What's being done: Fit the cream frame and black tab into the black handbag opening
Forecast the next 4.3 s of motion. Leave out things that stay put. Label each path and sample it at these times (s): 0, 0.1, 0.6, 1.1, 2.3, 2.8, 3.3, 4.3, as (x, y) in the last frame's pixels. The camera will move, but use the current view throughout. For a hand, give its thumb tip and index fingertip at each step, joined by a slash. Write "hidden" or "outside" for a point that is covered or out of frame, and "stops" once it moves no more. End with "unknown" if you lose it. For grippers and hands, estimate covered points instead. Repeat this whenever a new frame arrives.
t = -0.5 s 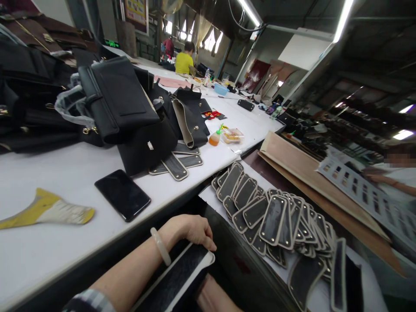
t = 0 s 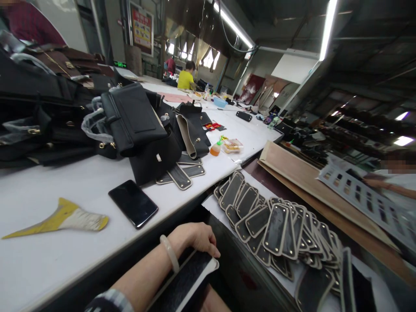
yellow forked tool with taped handle: (69, 218) (69, 218) (69, 218) hidden (56, 216) (230, 237) (238, 250) (256, 278)
black handbag with cream-framed base: (187, 284) (189, 283) (196, 278) (201, 266) hidden (183, 287) (191, 272) (190, 271)
right hand: (188, 271)/(185, 257) (187, 267)/(185, 254) (219, 232)/(214, 242) (302, 286)/(306, 302) (59, 230)/(71, 225) (221, 226)/(225, 247) unknown

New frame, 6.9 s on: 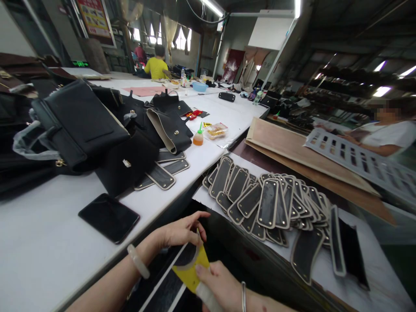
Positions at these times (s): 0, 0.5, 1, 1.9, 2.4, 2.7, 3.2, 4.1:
yellow forked tool with taped handle: (198, 276) (231, 264) (216, 250) (208, 224) (200, 228) (201, 231) (202, 230) (204, 235)
black handbag with cream-framed base: (169, 286) (173, 294) (176, 282) (175, 287) (181, 282) (182, 284) (181, 284) (183, 288)
left hand: (200, 247)/(211, 217) (196, 232)/(201, 229) (191, 237)/(202, 235) (185, 245)/(177, 220) (186, 242)/(192, 229) (187, 243)/(191, 243) (188, 242)/(193, 239) (189, 244)/(194, 236)
right hand: (194, 259)/(198, 290) (221, 261)/(208, 266) (208, 246)/(199, 241) (197, 213)/(210, 220) (181, 226)/(194, 217) (181, 228)/(193, 219) (181, 228)/(193, 221) (185, 227)/(198, 224)

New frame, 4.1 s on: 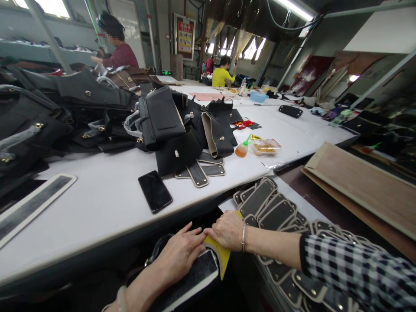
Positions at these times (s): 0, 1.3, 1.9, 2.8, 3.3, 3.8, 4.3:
yellow forked tool with taped handle: (221, 249) (221, 239) (217, 235) (148, 269) (115, 288) (110, 292) (116, 289)
black handbag with cream-framed base: (188, 283) (180, 287) (179, 284) (170, 290) (156, 294) (154, 293) (150, 299)
left hand: (205, 247)/(211, 243) (204, 248)/(194, 257) (205, 245)/(203, 257) outside/(119, 293) outside/(98, 298) outside/(100, 303) outside/(99, 304)
right hand: (205, 229)/(218, 234) (209, 242)/(211, 248) (208, 243)/(208, 245) (127, 278)/(151, 254) outside/(108, 278) outside/(98, 287) outside/(104, 286)

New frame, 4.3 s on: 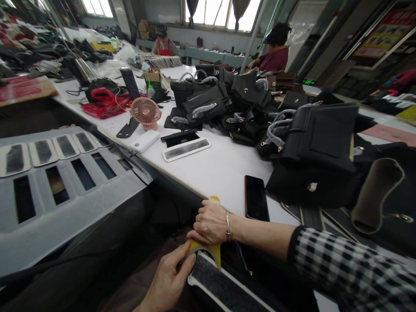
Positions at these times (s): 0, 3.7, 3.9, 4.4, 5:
yellow forked tool with taped handle: (211, 245) (190, 298) (193, 301) (196, 298) outside
black handbag with cream-framed base: (228, 289) (238, 298) (245, 302) (248, 305) outside
left hand: (193, 256)/(196, 238) (187, 239)/(196, 244) (212, 232)/(224, 245) (213, 239)/(224, 255) (203, 224)/(221, 236)
right hand: (188, 236)/(203, 232) (189, 276)/(170, 282) (190, 278)/(167, 294) (191, 280)/(170, 296) (206, 299)/(184, 305)

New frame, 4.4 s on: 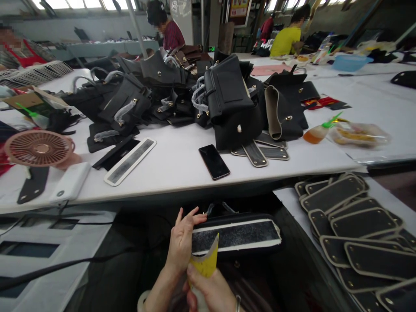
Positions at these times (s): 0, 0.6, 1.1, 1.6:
yellow forked tool with taped handle: (204, 269) (212, 272) (242, 214) (180, 157)
black handbag with cream-framed base: (235, 237) (240, 241) (227, 241) (229, 240)
left hand: (192, 217)/(207, 221) (177, 213)/(199, 209) (187, 239)/(189, 221) (190, 236)/(191, 221)
right hand: (192, 261)/(185, 289) (204, 263)/(196, 283) (225, 201)/(222, 193) (178, 159)/(181, 157)

